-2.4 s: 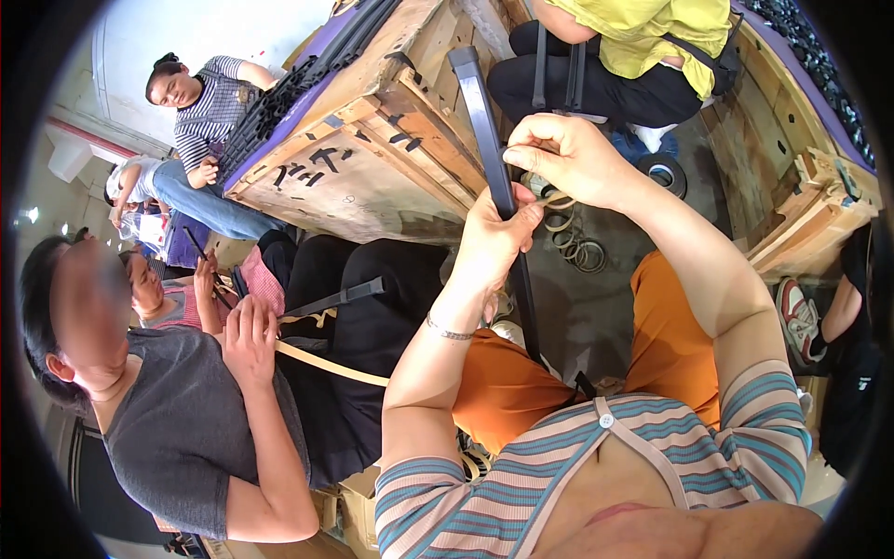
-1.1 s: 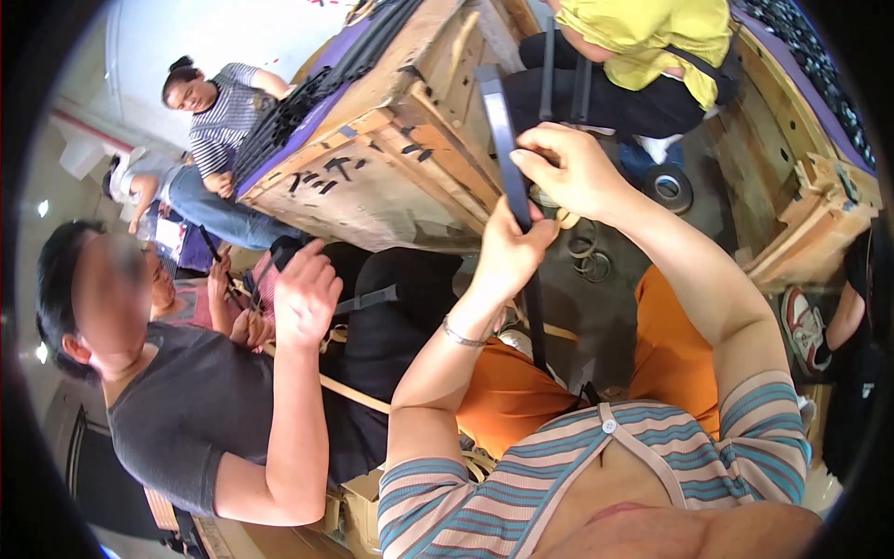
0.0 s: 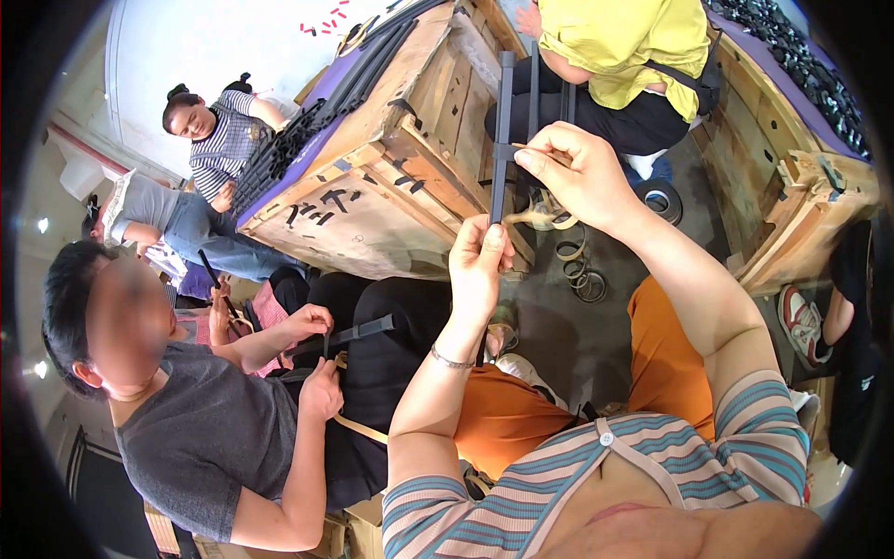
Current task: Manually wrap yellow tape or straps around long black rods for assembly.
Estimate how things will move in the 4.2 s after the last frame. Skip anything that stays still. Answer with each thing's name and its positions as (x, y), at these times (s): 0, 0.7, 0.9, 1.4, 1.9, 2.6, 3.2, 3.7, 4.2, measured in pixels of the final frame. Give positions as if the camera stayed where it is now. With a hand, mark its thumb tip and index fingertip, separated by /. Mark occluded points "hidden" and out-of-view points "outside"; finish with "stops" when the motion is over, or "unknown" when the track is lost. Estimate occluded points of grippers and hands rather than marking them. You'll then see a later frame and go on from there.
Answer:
long black rod: (497, 203) (473, 207) (475, 209) (444, 222) (446, 223) (471, 224) (478, 228) (505, 226) (492, 229)
black tape strip with yellow backing: (548, 219) (543, 213) (544, 218) (545, 221) (551, 222) (521, 253) (527, 254) (552, 250) (544, 266)
left hand: (495, 226)/(501, 227) (464, 230)/(487, 237) (457, 230)/(483, 241) (445, 252)/(473, 253) (432, 246)/(482, 259) (455, 240)/(499, 263) (462, 249)/(500, 290) (479, 254)/(510, 304) (474, 249)/(496, 301)
right hand: (522, 159)/(533, 164) (534, 162)/(544, 166) (533, 165)/(543, 168) (541, 173)/(555, 181) (538, 173)/(555, 178) (496, 197)/(494, 184) (496, 195)/(495, 204) (507, 162)/(478, 178) (500, 191)/(464, 201)

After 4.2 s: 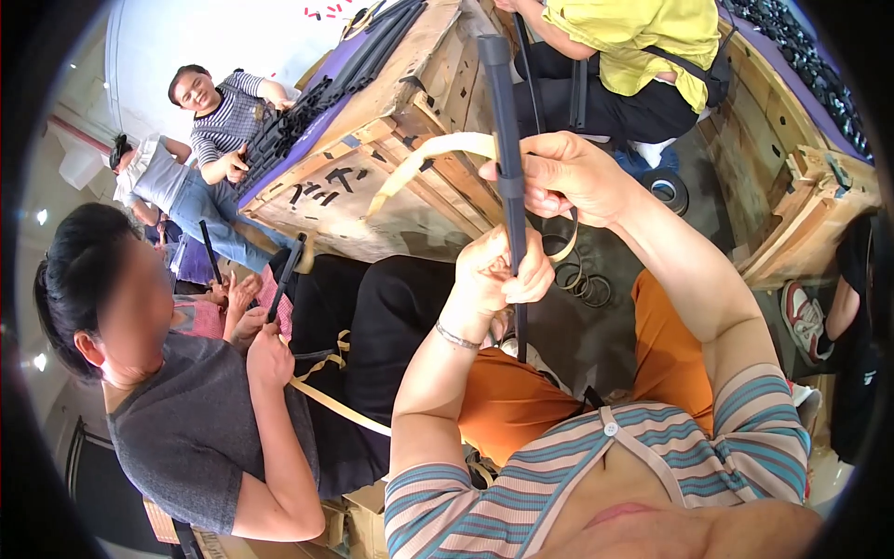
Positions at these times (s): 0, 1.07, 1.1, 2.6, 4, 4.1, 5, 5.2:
long black rod: (513, 203) (468, 180) (469, 180) hidden (517, 184) (520, 182) (530, 155) (503, 179)
black tape strip with yellow backing: (566, 240) (527, 236) (526, 237) (567, 239) (568, 250) (564, 249) (554, 225) (526, 185)
left hand: (493, 223)/(513, 277) (509, 214)/(516, 225) (510, 214)/(517, 225) unknown
right hand: (524, 162)/(484, 173) (543, 238)/(548, 251) (544, 240)/(549, 252) (519, 192)/(524, 198) (527, 194)/(535, 200) (528, 193)/(534, 200) (530, 174)/(550, 184) (519, 164)/(527, 175)

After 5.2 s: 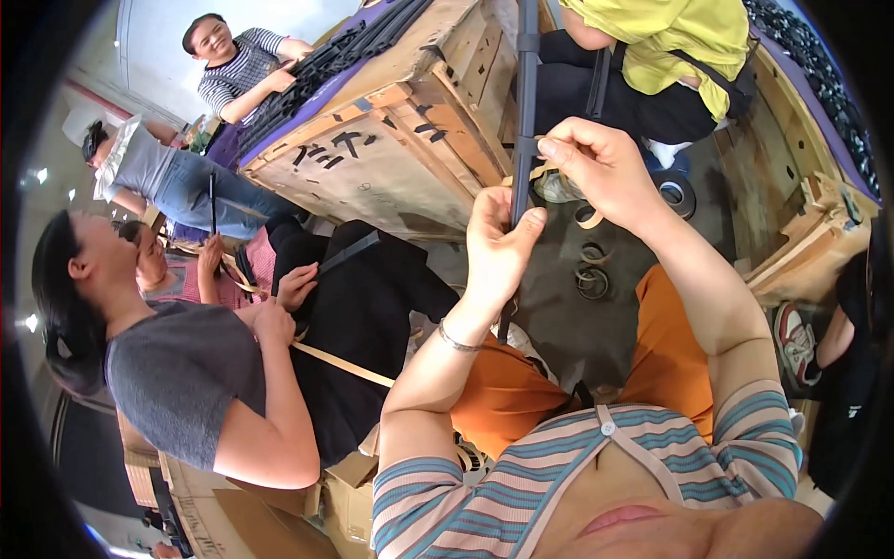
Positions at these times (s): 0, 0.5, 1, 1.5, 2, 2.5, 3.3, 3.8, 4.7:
long black rod: (522, 161) (502, 144) (480, 153) (455, 164) (463, 168) (495, 160) (512, 164) (534, 171) (613, 131)
black tape strip with yellow backing: (548, 169) (552, 155) (556, 154) (554, 161) (557, 162) (552, 185) (482, 162) (502, 162) (583, 68)
left hand: (539, 208)/(527, 206) (498, 209)/(513, 209) (472, 207)/(503, 214) (459, 211)/(482, 206) (451, 216)/(494, 217) (486, 212)/(520, 215) (498, 217)/(536, 243) (515, 219)/(541, 250) (568, 254)/(573, 283)
right hand: (543, 147)/(549, 159) (569, 162)/(585, 177) (576, 155)/(591, 170) (582, 161)/(601, 177) (580, 161)/(597, 173) (534, 187)/(526, 170) (527, 182)/(517, 193) (529, 181)/(506, 185) (645, 83)/(605, 80)

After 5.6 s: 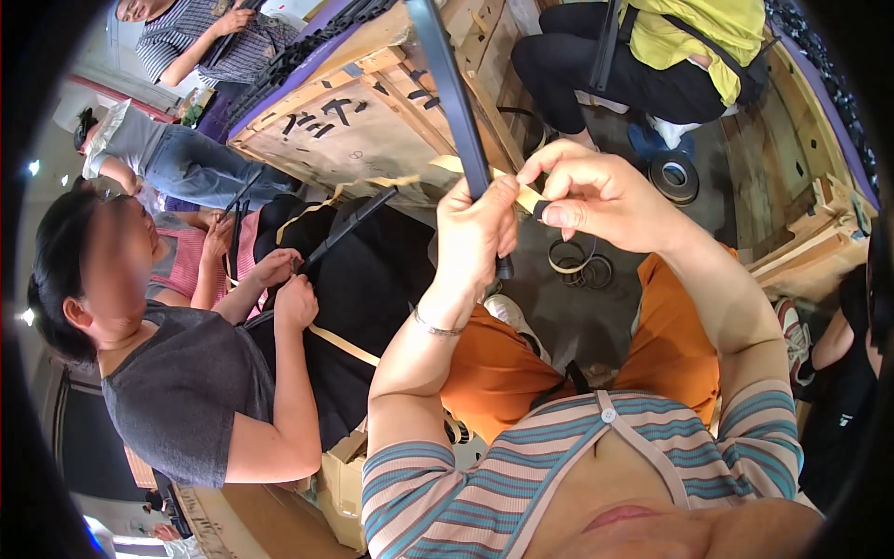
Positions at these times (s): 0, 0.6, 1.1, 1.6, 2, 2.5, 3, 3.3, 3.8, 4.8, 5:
long black rod: (462, 126) (526, 98) (538, 86) (540, 86) (543, 88) (548, 90) (546, 101) (535, 100) (545, 101) (543, 84) (541, 83)
black tape strip with yellow backing: (535, 204) (560, 150) (566, 144) (575, 154) (572, 147) (588, 163) (579, 147) (567, 153) (567, 155) (558, 139) (563, 147)
left hand: (507, 174)/(512, 192) (522, 192)/(534, 214) (526, 198)/(537, 220) (530, 197)/(537, 221) (530, 198)/(536, 222) (536, 199)/(540, 223) (533, 200)/(539, 223) (527, 197)/(534, 221) (535, 199)/(538, 223) (529, 210)/(524, 201) (538, 213)/(544, 200)
right hand: (548, 213)/(556, 217) (560, 124)/(560, 131) (562, 119)/(559, 127) (563, 120)/(562, 130) (566, 117)/(564, 125) (567, 120)/(568, 132) (586, 119)/(582, 136) (566, 119)/(568, 136) (564, 122)/(567, 132) stops

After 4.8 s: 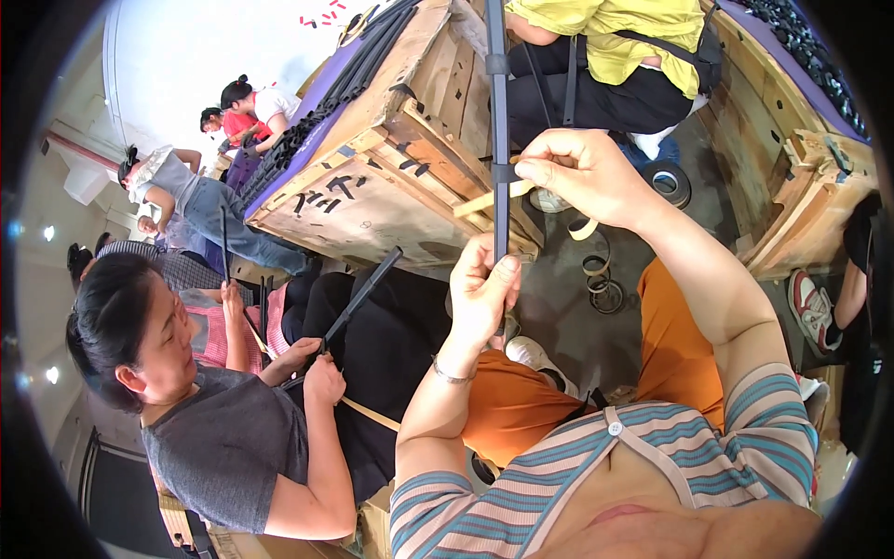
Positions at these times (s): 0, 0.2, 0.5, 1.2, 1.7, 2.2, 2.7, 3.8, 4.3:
long black rod: (500, 140) (498, 139) (492, 146) (459, 162) (435, 158) (439, 161) (456, 163) (536, 177) (495, 172)
black tape strip with yellow backing: (517, 189) (523, 194) (531, 205) (514, 194) (527, 183) (531, 181) (512, 203) (478, 206) (467, 192)
left hand: (509, 255)/(506, 248) (517, 256)/(523, 243) (498, 241)/(517, 246) (501, 251)/(499, 263) (459, 257)/(493, 260) (466, 250)/(491, 254) (449, 285)/(498, 309) (500, 298)/(535, 342) (478, 277)/(488, 321)
right hand: (521, 171)/(522, 181) (518, 170)/(521, 177) (524, 179)/(538, 183) (533, 181)/(553, 188) (544, 174)/(565, 181) (551, 171)/(572, 173) (525, 194)/(523, 184) (496, 205)/(472, 219) (506, 204)/(469, 203)

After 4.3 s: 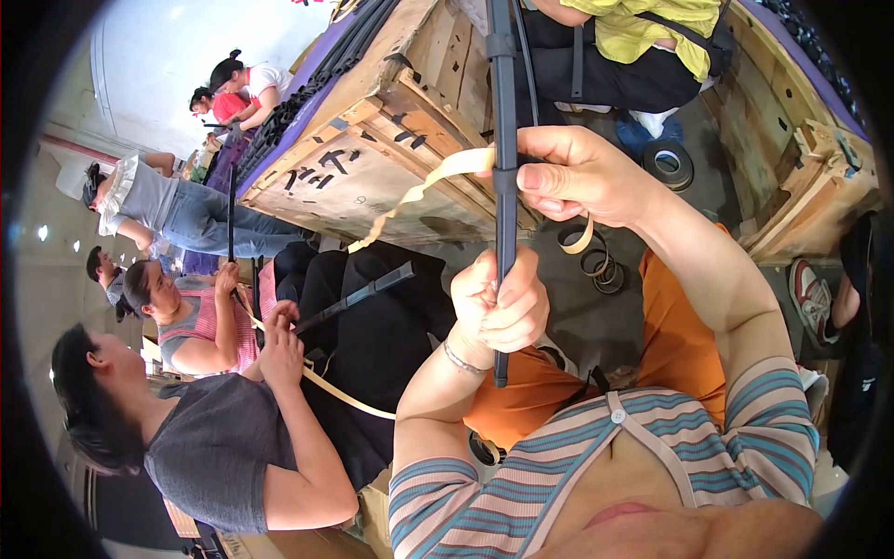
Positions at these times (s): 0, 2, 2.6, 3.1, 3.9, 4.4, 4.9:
long black rod: (506, 140) (448, 184) (534, 148) (477, 139) (481, 135) (477, 135) (486, 133)
black tape strip with yellow backing: (475, 161) (506, 195) (516, 135) (515, 195) (517, 219) (517, 223) (523, 225)
left hand: (486, 254)/(496, 300) (437, 200)/(490, 210) (554, 230)/(556, 239) (443, 206)/(512, 227) (431, 220)/(511, 234) stops
right hand: (519, 174)/(477, 173) (524, 196)/(531, 215) (537, 129)/(522, 138) (529, 189)/(529, 207) (511, 201)/(518, 218) stops

